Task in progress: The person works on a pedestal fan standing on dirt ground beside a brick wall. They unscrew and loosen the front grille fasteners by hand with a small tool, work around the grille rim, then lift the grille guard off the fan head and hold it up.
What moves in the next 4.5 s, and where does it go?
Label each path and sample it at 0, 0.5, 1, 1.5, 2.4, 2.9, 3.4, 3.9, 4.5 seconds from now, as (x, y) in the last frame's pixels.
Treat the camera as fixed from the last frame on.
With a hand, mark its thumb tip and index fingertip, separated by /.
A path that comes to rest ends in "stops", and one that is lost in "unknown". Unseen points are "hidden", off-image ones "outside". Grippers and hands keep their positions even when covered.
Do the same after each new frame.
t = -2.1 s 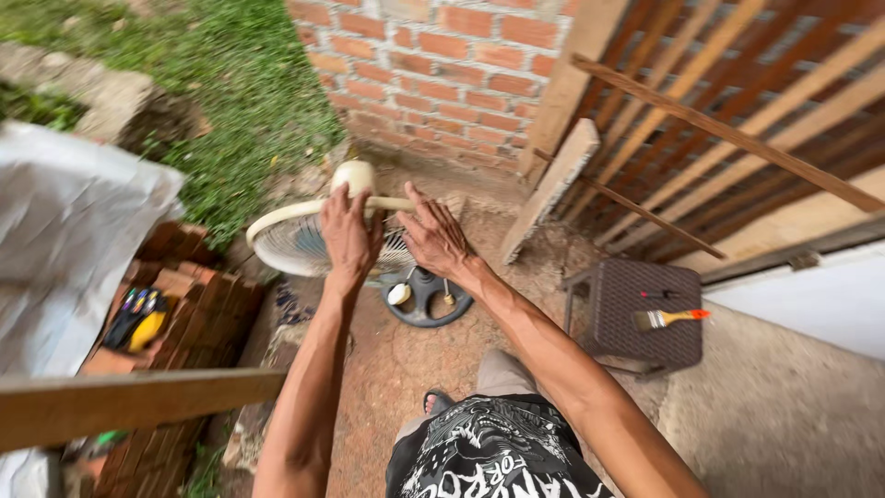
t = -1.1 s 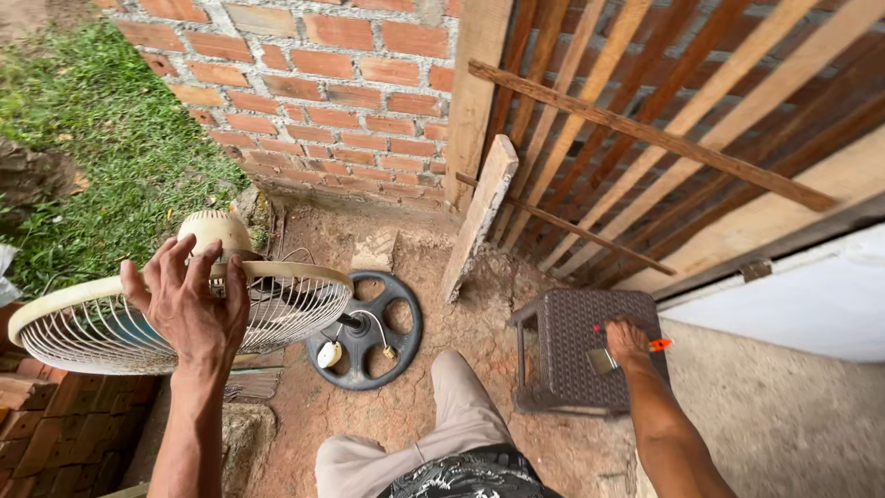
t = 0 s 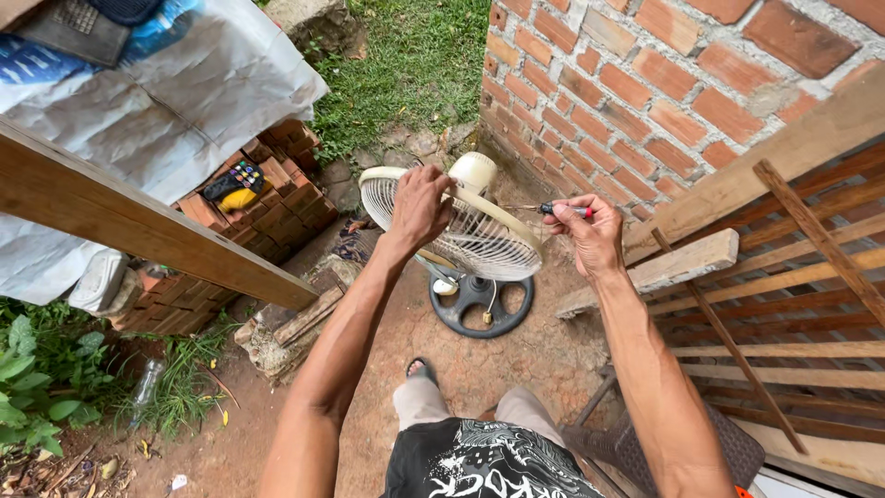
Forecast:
cream pedestal fan: (459, 238) (469, 239) (462, 233) (454, 233) (444, 240) stops
small red and black screwdriver: (549, 209) (502, 179) (500, 178) (489, 182) (475, 185) (463, 183) (457, 178) (459, 178) (454, 186)
left hand: (447, 204)/(453, 186) (469, 204)/(470, 194) (452, 195)/(454, 186) (438, 191)/(443, 183) (427, 207)/(430, 190) (423, 203)/(422, 192) (426, 204)/(425, 193) (426, 213)/(428, 201) (434, 212)/(430, 202)
right hand: (561, 206)/(567, 204) (531, 181)/(531, 181) (511, 174)/(508, 176) (483, 180)/(489, 184) (456, 186)/(467, 191) (445, 192)/(444, 194) (442, 184)/(444, 184) (447, 186)/(453, 177) (453, 186)/(473, 181)

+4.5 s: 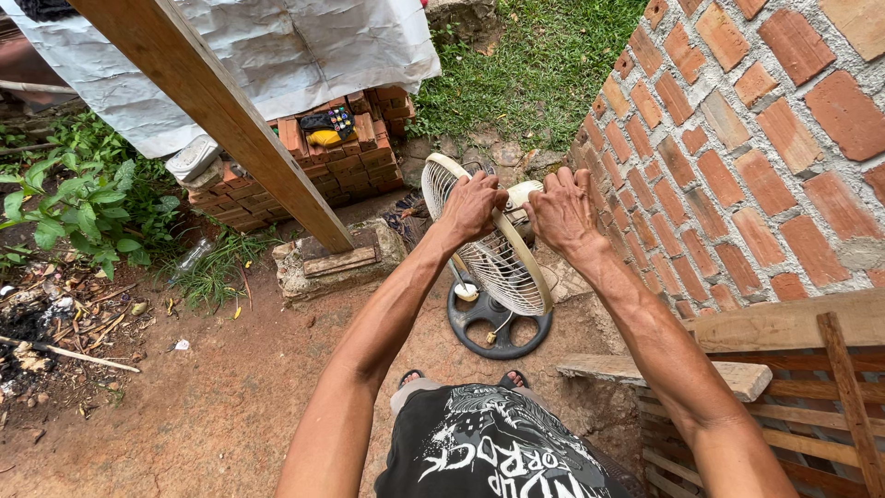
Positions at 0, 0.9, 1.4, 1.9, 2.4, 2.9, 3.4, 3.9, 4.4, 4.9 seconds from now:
cream pedestal fan: (492, 252) (496, 250) (494, 246) (491, 251) (498, 249) (508, 250) (507, 247) (506, 250) stops
small red and black screwdriver: (524, 206) (549, 206) (533, 181) (511, 180) (519, 177) (528, 179) (520, 185) (510, 179) (513, 181) (507, 184)
left hand: (497, 221)/(497, 211) (498, 216)/(502, 211) (497, 218)/(478, 184) (499, 227)/(479, 188) (504, 224)/(487, 190) (515, 225)/(501, 189) (504, 215)/(491, 182) (498, 216)/(487, 185) stops
right hand: (524, 205)/(545, 209) (533, 203)/(534, 207) (518, 176)/(517, 184) (496, 178)/(503, 183) (499, 180)/(512, 183) (503, 183)/(520, 178) (506, 176)/(514, 189) (496, 176)/(507, 189) (499, 179)/(509, 190) (493, 181)/(502, 192)

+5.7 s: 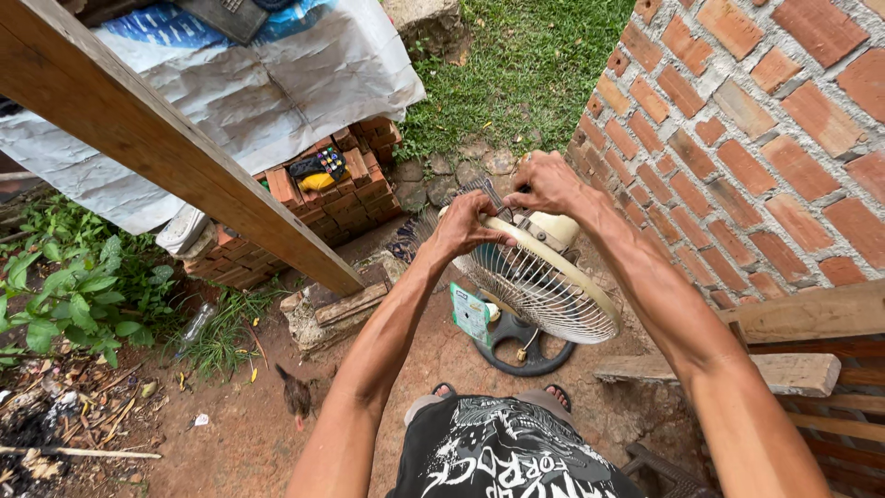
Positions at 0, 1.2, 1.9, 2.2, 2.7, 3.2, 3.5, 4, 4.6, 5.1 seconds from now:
small red and black screwdriver: (520, 192) (567, 204) (596, 244) (589, 245) (582, 240) (575, 244) (578, 252) (572, 266) (586, 283) (600, 279)
left hand: (514, 246)/(491, 217) (516, 251)/(501, 218) (546, 283)/(549, 266) (546, 285)/(554, 264) (542, 279)/(548, 262) (536, 282)/(542, 267) (541, 284)/(546, 269) (547, 280)/(558, 268) (551, 283)/(562, 271) (563, 287)/(570, 272)
right hand: (493, 204)/(513, 196) (545, 214)/(560, 217) (569, 258)/(580, 258) (562, 260)/(570, 262) (555, 258)/(559, 260) (555, 259)/(560, 251) (562, 261)/(582, 257) (569, 270)/(592, 269) (581, 289)/(599, 280) (612, 287)/(621, 287)

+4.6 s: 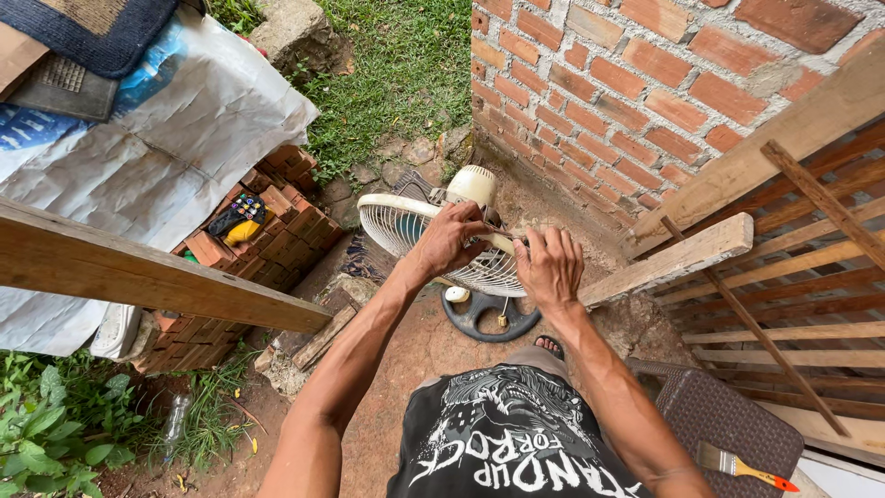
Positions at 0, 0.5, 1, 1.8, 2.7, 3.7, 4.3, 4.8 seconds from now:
cream pedestal fan: (466, 257) (467, 256) (469, 256) (466, 253) (463, 244) (470, 246) (482, 245) (484, 241)
small red and black screwdriver: (517, 238) (528, 229) (537, 226) (540, 265) (505, 226) (542, 237) (571, 236) (567, 234)
left hand: (485, 250)/(490, 235) (497, 250)/(498, 233) (499, 250)/(497, 233) (496, 248)/(489, 220) (453, 208)/(421, 192) (428, 199)/(403, 184) (446, 196)/(415, 190) (446, 191)/(415, 185)
right hand: (515, 245)/(527, 231) (541, 233)/(548, 230) (536, 225)/(562, 222) (525, 272)/(538, 260) (509, 233)/(509, 219) (539, 244)/(544, 232) (568, 244)/(574, 235) (569, 243)/(573, 225)

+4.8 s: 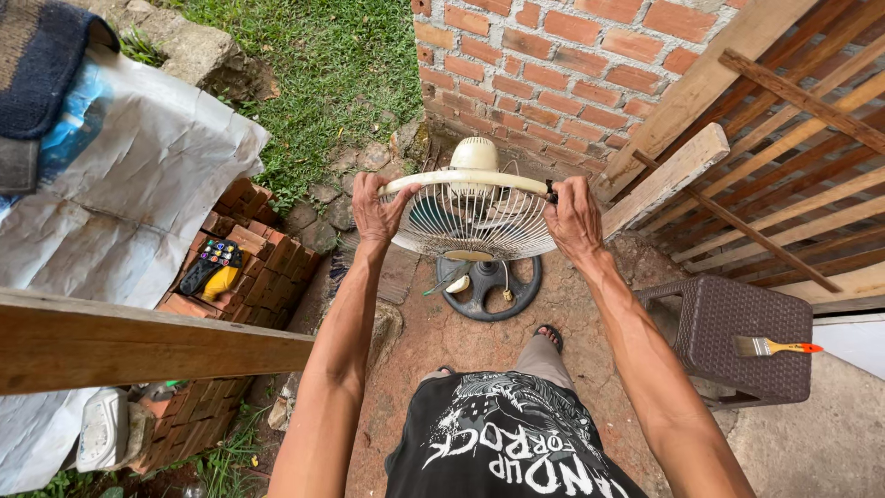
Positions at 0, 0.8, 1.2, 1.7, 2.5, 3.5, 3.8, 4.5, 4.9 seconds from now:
small red and black screwdriver: (550, 192) (577, 219) (578, 226) (577, 237) (573, 222) (564, 211) stops
left hand: (423, 182)/(387, 184) (401, 183)/(375, 184) (398, 181)/(368, 179) (455, 249)/(427, 240) (540, 256)/(545, 219) (541, 247)/(535, 220) (519, 227)/(492, 195) (517, 219)/(493, 191) (552, 247)/(554, 236)
right hand: (554, 201)/(554, 182) (554, 214)/(575, 196) (559, 225)/(578, 212) (558, 240)/(578, 229) (556, 212)/(553, 218) (539, 202)/(545, 217) (547, 201)/(548, 212) stops

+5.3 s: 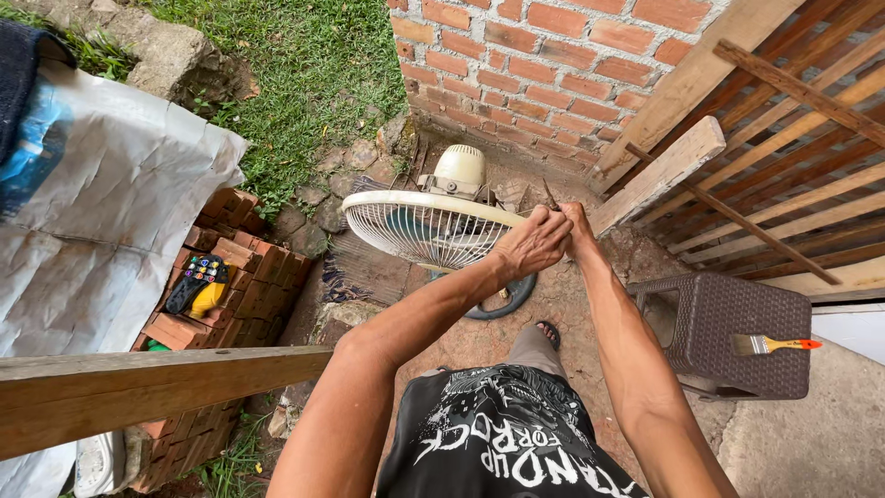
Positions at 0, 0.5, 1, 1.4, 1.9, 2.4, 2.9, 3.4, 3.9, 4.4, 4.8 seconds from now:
small red and black screwdriver: (555, 205) (552, 206) (578, 190) (431, 158) (401, 172) (391, 178) (391, 180) (407, 156) (388, 177) (388, 182) (376, 192)
left hand: (550, 244)/(550, 230) (537, 243)/(543, 227) (485, 214)/(467, 190) (424, 203)/(388, 188) (431, 201)/(381, 200) (429, 207)/(381, 203) (425, 209)/(381, 198) (414, 216)/(370, 213) (412, 226)/(374, 222) (409, 231)/(374, 225) (408, 232)/(372, 232)
right hand: (548, 187)/(538, 201) (531, 203)/(531, 217) (548, 172)/(558, 189) (423, 172)/(424, 161) (391, 188)/(407, 192) (385, 188)/(402, 190) (384, 190)/(402, 191) (393, 178)/(418, 165) (380, 199)/(406, 188) (379, 205)/(399, 198) (374, 213)/(397, 205)

